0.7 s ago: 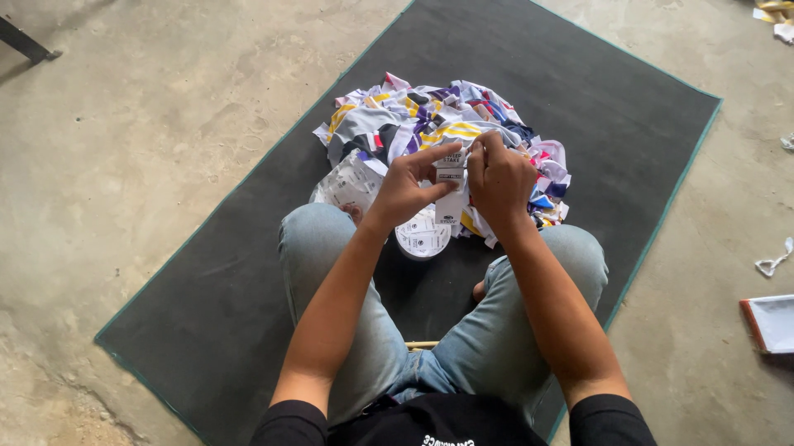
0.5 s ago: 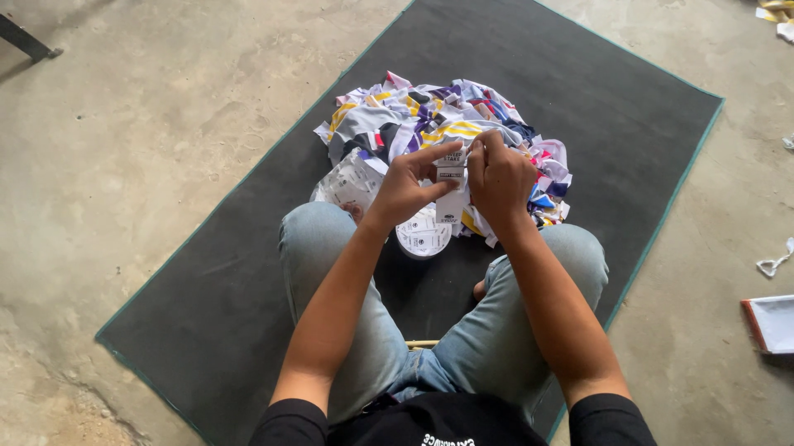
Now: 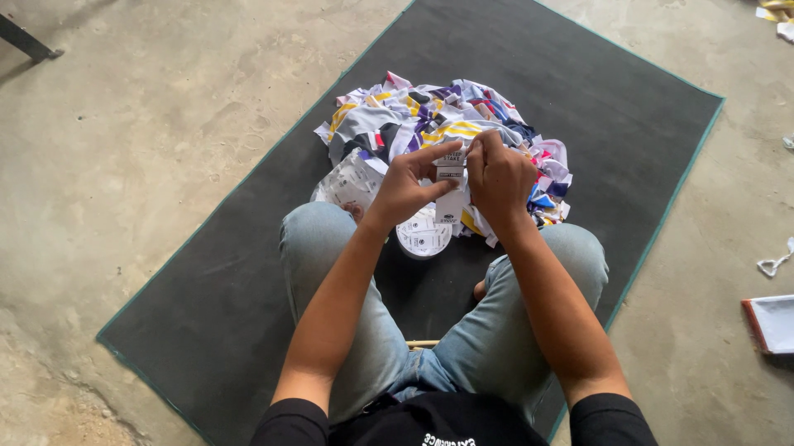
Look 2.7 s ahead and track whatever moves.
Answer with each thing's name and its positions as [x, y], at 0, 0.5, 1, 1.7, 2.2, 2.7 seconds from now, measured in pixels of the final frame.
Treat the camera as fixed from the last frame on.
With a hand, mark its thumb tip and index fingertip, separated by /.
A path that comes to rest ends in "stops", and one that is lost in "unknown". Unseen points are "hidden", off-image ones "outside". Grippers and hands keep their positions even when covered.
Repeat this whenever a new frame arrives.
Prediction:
right hand: [479, 141]/[478, 149] [484, 140]/[482, 147] [485, 140]/[481, 148] [484, 138]/[483, 149] [482, 138]/[482, 147] [503, 136]/[494, 148]

